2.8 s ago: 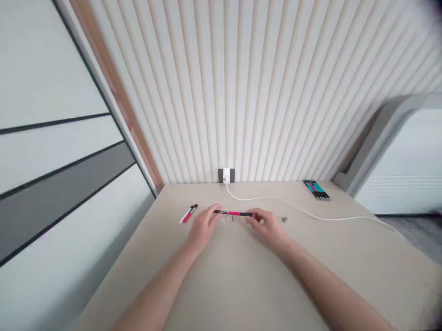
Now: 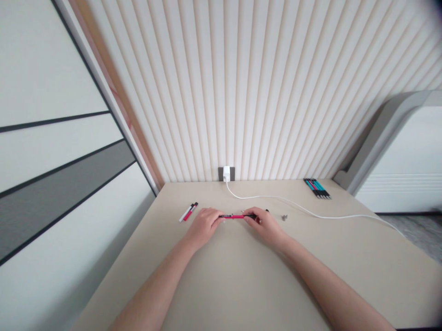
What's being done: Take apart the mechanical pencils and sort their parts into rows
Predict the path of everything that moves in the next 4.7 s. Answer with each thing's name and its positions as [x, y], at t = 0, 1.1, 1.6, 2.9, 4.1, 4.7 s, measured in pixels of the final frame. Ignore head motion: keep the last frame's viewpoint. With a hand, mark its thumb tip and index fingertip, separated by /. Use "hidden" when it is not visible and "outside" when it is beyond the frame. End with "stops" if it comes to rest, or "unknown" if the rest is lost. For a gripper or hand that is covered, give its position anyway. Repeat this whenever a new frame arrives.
pink pencil barrel with black clip: [235, 217] [231, 215] [227, 209] [225, 213] [218, 204] [218, 205]
thin white inner tube: hidden [243, 216] [242, 213] hidden [224, 220] [221, 219]
left hand: [224, 220]/[227, 219] [221, 215]/[224, 214] [216, 210]/[220, 208] [217, 213]/[220, 213] [209, 208]/[212, 206] [209, 209]/[212, 208]
right hand: [246, 218]/[243, 217] [248, 218]/[243, 219] [250, 217]/[246, 218] [260, 217]/[255, 217] [233, 224]/[230, 226] [226, 222]/[228, 226]

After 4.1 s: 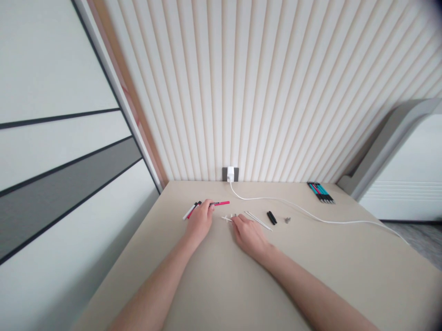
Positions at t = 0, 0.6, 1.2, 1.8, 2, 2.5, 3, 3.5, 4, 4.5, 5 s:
pink pencil barrel with black clip: [221, 203] [221, 205] [235, 212] [237, 213] [237, 213] [231, 206] [235, 214] [234, 211] [238, 216] [240, 221] [241, 219]
thin white inner tube: [227, 219] [224, 218] [249, 207] [251, 207] [252, 206] [248, 204] [243, 212] [250, 214] [249, 217] hidden hidden
left hand: [213, 206]/[215, 205] [212, 208]/[215, 207] [225, 214]/[229, 214] [228, 217]/[230, 217] [230, 217]/[231, 217] [222, 211]/[224, 210] [225, 215]/[229, 213] [225, 214]/[228, 213] [227, 218]/[231, 216] [231, 222]/[234, 221] [230, 221]/[234, 220]
right hand: [235, 224]/[233, 225] [229, 221]/[231, 226] [248, 211]/[245, 214] [247, 211]/[246, 214] [247, 212]/[245, 211] [256, 209]/[249, 205] [254, 216]/[243, 210] [266, 220]/[251, 210] [261, 222]/[246, 215] [252, 221]/[250, 221] [251, 221]/[251, 211]

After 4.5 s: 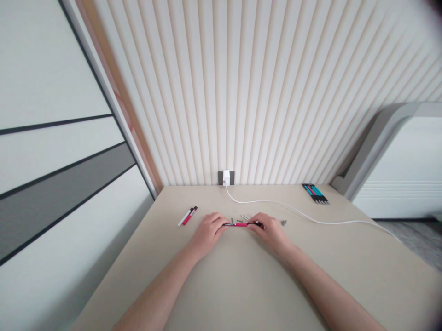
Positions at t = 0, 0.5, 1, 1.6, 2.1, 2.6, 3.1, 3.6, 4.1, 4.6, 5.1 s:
right hand: [250, 225]/[247, 225] [249, 225]/[248, 215] [250, 220]/[246, 217] [254, 217]/[253, 225] [253, 217]/[255, 230] [254, 219]/[256, 234] [254, 220]/[254, 231] [252, 223]/[250, 223] [252, 224]/[249, 220] [253, 220]/[259, 239] [253, 222]/[251, 224]

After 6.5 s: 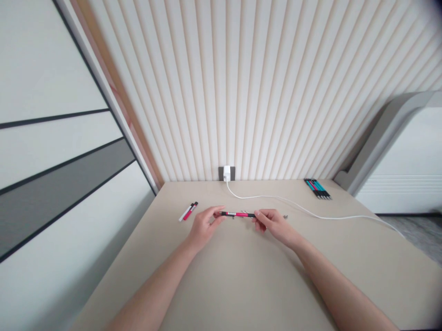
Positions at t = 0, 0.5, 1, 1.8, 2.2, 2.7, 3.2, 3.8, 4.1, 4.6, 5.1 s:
black pencil grip: [251, 215] [252, 216] [246, 220] [242, 214] [243, 214] [244, 213] [245, 214] [245, 215] stops
small metal pencil tip: hidden hidden hidden hidden [266, 208] [253, 213] [252, 213] hidden hidden hidden hidden
left hand: [224, 217]/[225, 208] [222, 216]/[226, 220] [227, 224]/[230, 221] [221, 218]/[224, 215] stops
right hand: [255, 211]/[254, 225] [254, 214]/[252, 226] [250, 214]/[250, 232] [284, 214]/[286, 216] [267, 206]/[266, 209] [255, 213]/[254, 212] [253, 213]/[251, 215] [254, 211]/[251, 222] [252, 215]/[252, 220] [253, 216]/[251, 222] [254, 213]/[254, 234]

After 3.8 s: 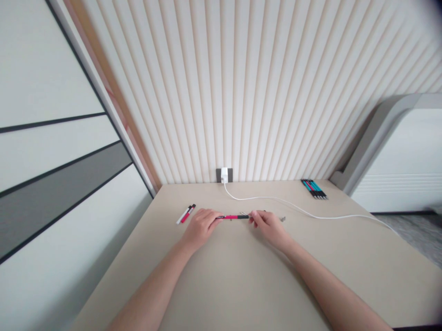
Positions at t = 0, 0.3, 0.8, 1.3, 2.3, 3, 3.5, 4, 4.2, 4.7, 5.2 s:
pink pencil barrel with black clip: [230, 217] [230, 217] [230, 217] [230, 218] [232, 219] [232, 226] [232, 228] [232, 228] [232, 228] [228, 220] [280, 182]
black pencil grip: [243, 217] [242, 216] [243, 217] [243, 219] [241, 235] [234, 245] [232, 246] [233, 246] [233, 246] [235, 234] [282, 190]
small metal pencil tip: hidden hidden hidden hidden hidden [235, 254] [233, 256] [233, 256] [234, 256] [238, 242] hidden
left hand: [221, 221]/[223, 218] [221, 221]/[223, 217] [221, 221]/[223, 218] [221, 221]/[224, 218] [228, 218]/[218, 198] [235, 224]/[231, 202] [234, 225]/[233, 206] [234, 225]/[233, 208] [234, 225]/[232, 207] [228, 217]/[219, 199] [228, 224]/[233, 215]
right hand: [252, 213]/[249, 224] [250, 216]/[250, 221] [250, 218]/[249, 223] [251, 214]/[252, 236] [239, 227]/[234, 232] [232, 236]/[228, 239] [232, 235]/[228, 239] [232, 237]/[228, 241] [232, 237]/[228, 240] [234, 235]/[227, 228] [281, 192]/[278, 189]

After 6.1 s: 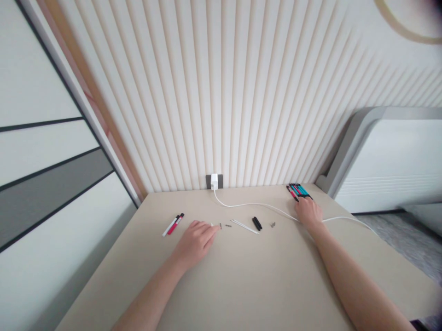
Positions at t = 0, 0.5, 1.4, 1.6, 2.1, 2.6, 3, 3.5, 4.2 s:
pink pencil barrel with black clip: [175, 224] [175, 224] [182, 225] [182, 225] [186, 224] [188, 221] [187, 223] [187, 224] [196, 219]
white pencil barrel with black clip: [171, 225] [171, 225] [178, 226] [178, 227] [181, 226] [184, 223] [182, 221] [182, 225] hidden
left hand: [213, 234]/[220, 231] [162, 220]/[162, 225] [183, 229]/[179, 226] [185, 228]/[180, 227] [186, 229]/[179, 231] [189, 224]/[184, 228] [185, 221]/[181, 225] [185, 221]/[180, 224] [197, 221]/[196, 221]
right hand: [299, 203]/[298, 203] [302, 204]/[299, 205] [276, 204]/[273, 201] [250, 217]/[246, 215] [242, 230]/[237, 230] [240, 231]/[234, 233] [239, 232]/[235, 234] [239, 232]/[236, 236] [236, 233]/[231, 231]

